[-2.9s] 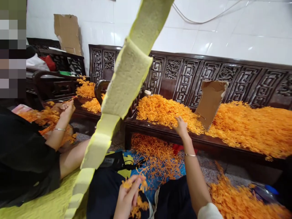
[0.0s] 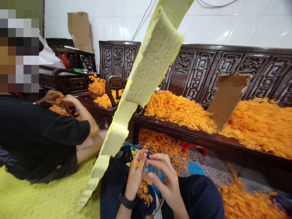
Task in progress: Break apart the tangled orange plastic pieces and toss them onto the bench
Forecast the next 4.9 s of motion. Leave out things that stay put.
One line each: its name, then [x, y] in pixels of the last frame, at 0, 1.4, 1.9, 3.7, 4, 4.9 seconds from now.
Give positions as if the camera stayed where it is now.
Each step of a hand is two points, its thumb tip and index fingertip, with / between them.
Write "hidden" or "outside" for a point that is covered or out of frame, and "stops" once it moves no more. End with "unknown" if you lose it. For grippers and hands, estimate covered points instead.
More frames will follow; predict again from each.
tangled orange plastic sprig: [144, 179] [147, 191] [144, 161] [143, 189] [147, 187] [151, 174]
left hand: [147, 158]/[147, 152] [146, 170]/[151, 172] [135, 145]/[136, 139] [150, 185]/[153, 191] [143, 173]/[147, 179] [149, 167]/[155, 162]

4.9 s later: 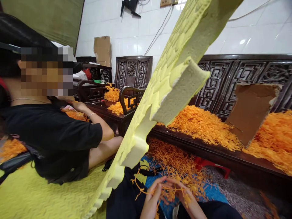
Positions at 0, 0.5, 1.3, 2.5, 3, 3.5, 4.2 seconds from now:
tangled orange plastic sprig: [162, 191] [160, 185] [159, 190] [165, 202] [159, 204] [153, 206] [152, 197]
left hand: [160, 182]/[167, 177] [155, 182]/[159, 181] [158, 187]/[160, 187] [167, 197]/outside unknown
right hand: [183, 188]/[169, 181] [178, 184]/[174, 176] [177, 183]/[175, 181] [182, 187]/[180, 187] unknown

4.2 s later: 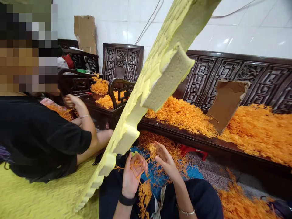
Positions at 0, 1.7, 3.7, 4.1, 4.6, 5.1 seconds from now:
tangled orange plastic sprig: [142, 181] [140, 188] [144, 191] [143, 185] [146, 170] [152, 185]
left hand: [134, 153]/[141, 164] [137, 161]/[141, 168] [146, 173]/[148, 181] [143, 161]/[144, 168] [138, 145]/[140, 151] [154, 172]/[152, 180]
right hand: [156, 156]/[155, 143] [185, 117]/[192, 112] [187, 111]/[192, 108] [153, 149]/[150, 143] [160, 148]/[157, 138] [164, 162]/[164, 162]

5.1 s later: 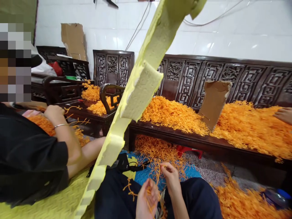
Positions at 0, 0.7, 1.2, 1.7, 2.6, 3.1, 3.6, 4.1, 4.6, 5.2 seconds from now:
tangled orange plastic sprig: [150, 192] [170, 201] [158, 196] [144, 191] [145, 178] [143, 189] [141, 188] [146, 181] [140, 183] [149, 180]
left hand: [150, 178]/[149, 186] [162, 185]/[165, 201] unknown
right hand: [160, 166]/[160, 165] [189, 167]/[189, 165] unknown

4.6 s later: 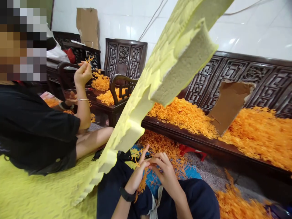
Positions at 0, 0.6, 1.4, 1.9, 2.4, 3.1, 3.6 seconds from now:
tangled orange plastic sprig: [143, 173] [151, 173] [155, 186] [155, 198] [143, 176] [142, 160] [164, 149]
small orange plastic piece: hidden hidden [175, 170] [187, 130] [198, 97] hidden hidden
right hand: [152, 165]/[148, 164] [162, 169]/[164, 171] [175, 172]/[181, 169] unknown

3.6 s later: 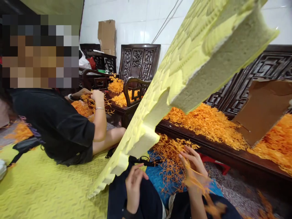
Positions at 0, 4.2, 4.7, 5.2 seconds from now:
bushy orange plastic sprig: hidden [180, 194] [165, 176] [152, 161]
left hand: [143, 169]/[148, 163] [174, 203]/[173, 211] unknown
right hand: [182, 157]/[181, 153] [201, 185]/[202, 187] unknown

